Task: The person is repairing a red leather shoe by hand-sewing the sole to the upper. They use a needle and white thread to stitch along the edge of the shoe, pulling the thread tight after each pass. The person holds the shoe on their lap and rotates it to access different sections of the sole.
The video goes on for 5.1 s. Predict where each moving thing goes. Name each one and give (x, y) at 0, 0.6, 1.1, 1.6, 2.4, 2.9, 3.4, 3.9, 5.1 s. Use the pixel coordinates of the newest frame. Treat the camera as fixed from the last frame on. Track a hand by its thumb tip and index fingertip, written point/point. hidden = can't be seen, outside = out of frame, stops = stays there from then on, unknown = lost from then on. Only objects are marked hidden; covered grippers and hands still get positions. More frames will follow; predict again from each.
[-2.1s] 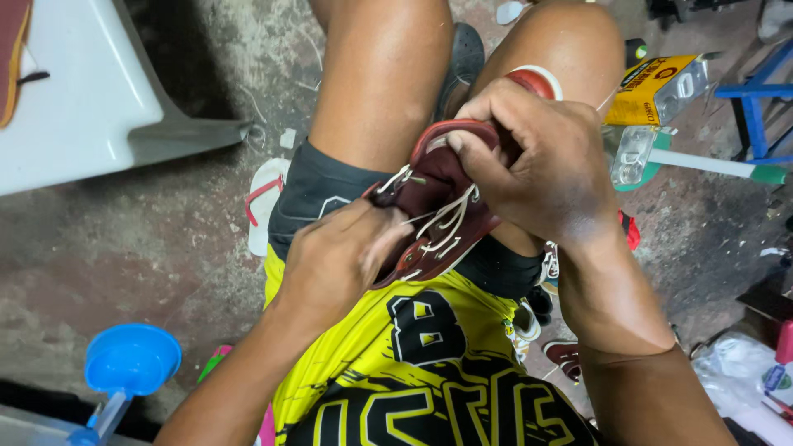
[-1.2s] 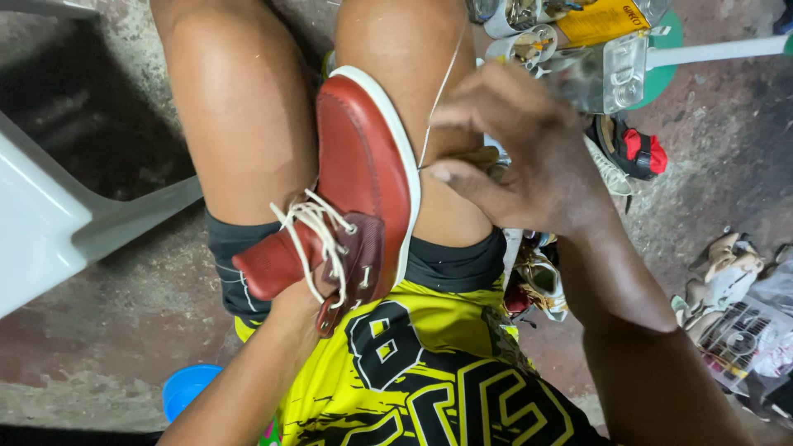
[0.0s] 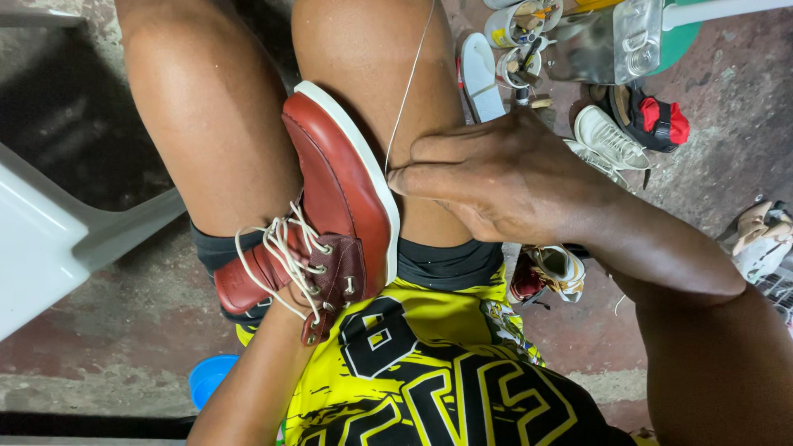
red leather shoe with white sole: (327, 217) (327, 225) (340, 221) (395, 126) (395, 126) (395, 126) (395, 126) (395, 126) (293, 222)
stitching awl needle: hidden hidden (457, 141) (487, 138) (470, 161) (561, 167) (649, 73) hidden (392, 157)
white sewing thread: (409, 87) (408, 89) (422, 104) (415, 145) (446, 86) (469, 209) (444, 206) (440, 177) (242, 270)
left hand: (339, 213)/(357, 216) (343, 234)/(358, 237) (284, 281)/(299, 283) (276, 278)/(256, 257) (437, 193)/(436, 156) (473, 220)/(498, 109) (468, 234)/(458, 86) (485, 215)/(479, 59) (237, 314)/(263, 307)
right hand: (442, 192)/(400, 182) (407, 209)/(423, 178) (436, 170)/(495, 132) (456, 166)/(527, 138) (443, 190)/(438, 147) (492, 205)/(497, 200) (629, 79)/(632, 85) (546, 165)/(539, 133) (360, 195)/(348, 132)

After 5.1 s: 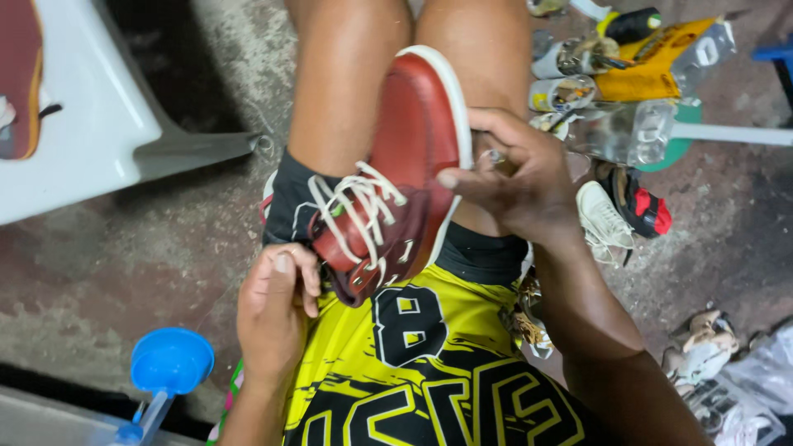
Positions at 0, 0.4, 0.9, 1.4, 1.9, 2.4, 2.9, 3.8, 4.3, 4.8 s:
red leather shoe with white sole: (399, 180) (401, 179) (401, 175) (415, 176) (419, 167) (393, 188) (375, 199) (378, 197) (402, 196) (366, 242)
stitching awl needle: (493, 157) (481, 153) (486, 152) (497, 149) (494, 152) (521, 180) (522, 167) (441, 174) (510, 191) (584, 209)
white sewing thread: (301, 217) (457, 161) (474, 161) (486, 146) (484, 146) (485, 149) (480, 168) (515, 90) (524, 90) (534, 90)
left hand: (282, 256)/(307, 259) (301, 279)/(288, 309) (233, 300)/(243, 305) (258, 286)/(232, 280) (374, 232)/(376, 196) (352, 234)/(352, 203) (344, 241)/(344, 224) (367, 269)/(362, 243) (395, 253)/(397, 243) (377, 225)/(382, 214)
right hand: (445, 182)/(453, 124) (426, 184)/(438, 117) (436, 178)/(444, 115) (448, 171)/(456, 110) (450, 169)/(458, 104) (487, 217)/(519, 102) (499, 173)/(504, 170) (416, 160)/(453, 155) (520, 122)/(509, 135) (544, 193)/(540, 167)

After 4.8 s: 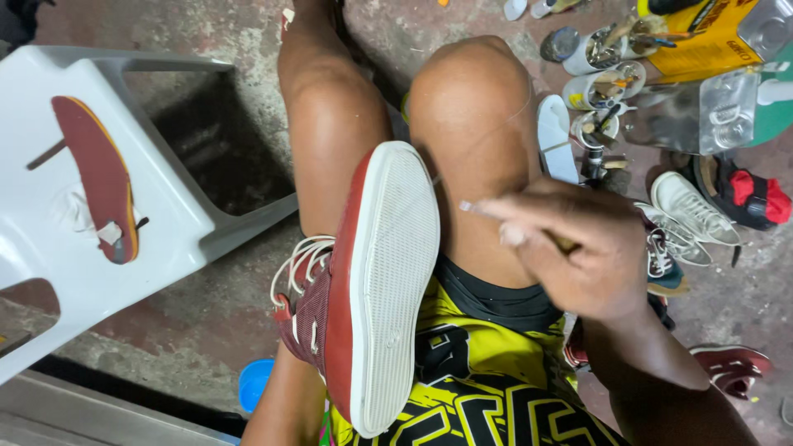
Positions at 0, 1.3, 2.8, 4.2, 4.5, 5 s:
red leather shoe with white sole: (369, 287) (381, 271) (423, 246) (398, 286) (398, 268) (392, 240)
stitching awl needle: (545, 235) (441, 215) (502, 203) hidden hidden (470, 197)
white sewing thread: (477, 142) (477, 142) (276, 298) hidden (406, 165) (434, 181)
left hand: (383, 266)/(388, 254) (389, 276)/(399, 267) (297, 320)/(312, 318) (310, 337)/(315, 335) (344, 285)/(367, 284) (391, 242)/(410, 235)
right hand: (508, 223)/(489, 205) (479, 221)/(433, 206) (479, 200)/(478, 197) (331, 250)/(335, 232) (311, 223)/(320, 207) (413, 215)/(421, 184)

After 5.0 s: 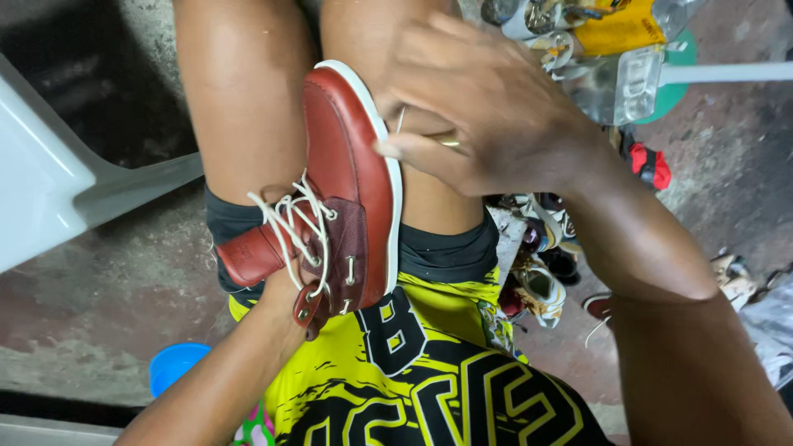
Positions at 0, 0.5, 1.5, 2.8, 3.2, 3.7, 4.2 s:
red leather shoe with white sole: (341, 204) (341, 212) (342, 216) (339, 225) (372, 183) stops
stitching awl needle: (444, 140) (473, 160) hidden (474, 127) (484, 150) (509, 148) (537, 145)
white sewing thread: (400, 120) (448, 88) (448, 95) (451, 97) (457, 106) outside (548, 87)
left hand: (341, 205)/(362, 198) (350, 200)/(368, 190) (355, 199)/(371, 187) (307, 264)/(324, 247) (311, 231)/(291, 192) (463, 145)/(474, 119) (435, 156)/(468, 80)
right hand: (374, 161)/(385, 122) (439, 178)/(426, 172) (435, 186)/(420, 170) (466, 151)/(522, 123) (459, 179)/(523, 147) (491, 204)/(486, 141) (489, 171)/(495, 164)

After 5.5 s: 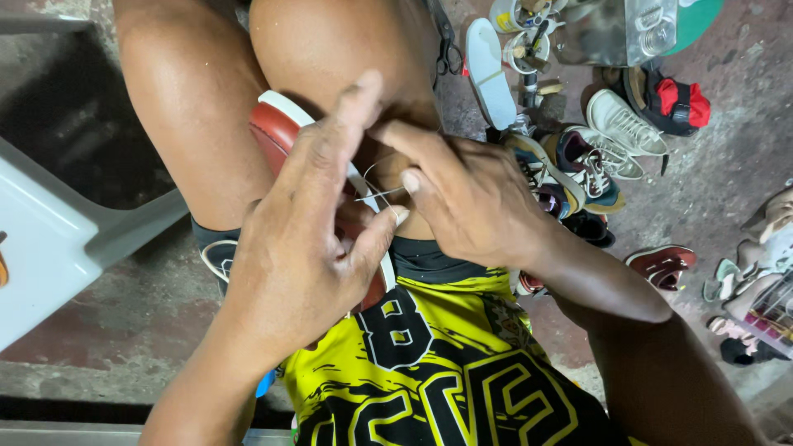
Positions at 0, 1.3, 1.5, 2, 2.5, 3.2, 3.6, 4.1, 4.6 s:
red leather shoe with white sole: (283, 142) (283, 240) (281, 239) (255, 250) (246, 252) (284, 232) (299, 240) (282, 236) (304, 228)
stitching awl needle: hidden (391, 148) (393, 146) (364, 159) (354, 151) (371, 161) (419, 190) (352, 164) (423, 99)
white sewing thread: (378, 192) (268, 243) (413, 131) (391, 134) (422, 104) (377, 148) (365, 178) (341, 149) (382, 154)
left hand: (394, 215)/(372, 98) (253, 287)/(239, 277) (236, 322)/(238, 323) (271, 318)/(272, 348) (251, 355)/(254, 357) (296, 278)/(299, 261) (299, 307)/(285, 274) (290, 286)/(283, 271) (296, 294)/(307, 295)
right hand: (414, 172)/(398, 124) (356, 199)/(344, 130) (356, 196)/(349, 127) (334, 227)/(315, 139) (324, 208)/(310, 136) (329, 212)/(319, 135) (401, 247)/(363, 128) (321, 244)/(316, 139) (400, 116)/(403, 136)

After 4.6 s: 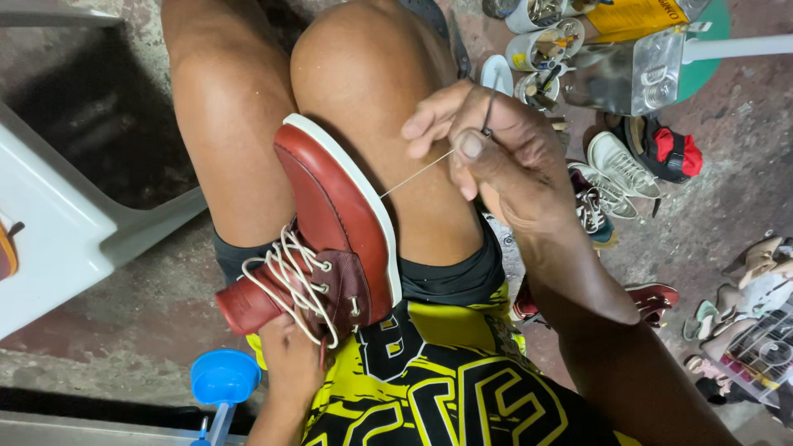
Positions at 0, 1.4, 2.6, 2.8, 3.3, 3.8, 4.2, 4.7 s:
red leather shoe with white sole: (332, 235) (316, 258) (308, 291) (312, 271) (342, 274) (366, 280) (364, 278) (355, 263)
stitching awl needle: (486, 128) (474, 162) (361, 259) (381, 225) (379, 206) (362, 192) (411, 203) (468, 217)
white sewing thread: (419, 172) (394, 158) (430, 139) (430, 139) (430, 139) (430, 139) (430, 139) (220, 318)
left hand: (310, 300)/(321, 302) (345, 285)/(349, 251) (326, 287)/(325, 255) (317, 286)/(315, 256) (321, 304)/(321, 278) (342, 320)/(348, 297) (355, 311)/(362, 286) (241, 338)/(258, 332)
right hand: (463, 140)/(459, 159) (471, 139)/(443, 151) (420, 268)/(368, 248) (432, 242)/(389, 218) (421, 206)/(381, 193) (405, 194)/(368, 173) (391, 205)/(379, 195) (434, 207)/(433, 202)

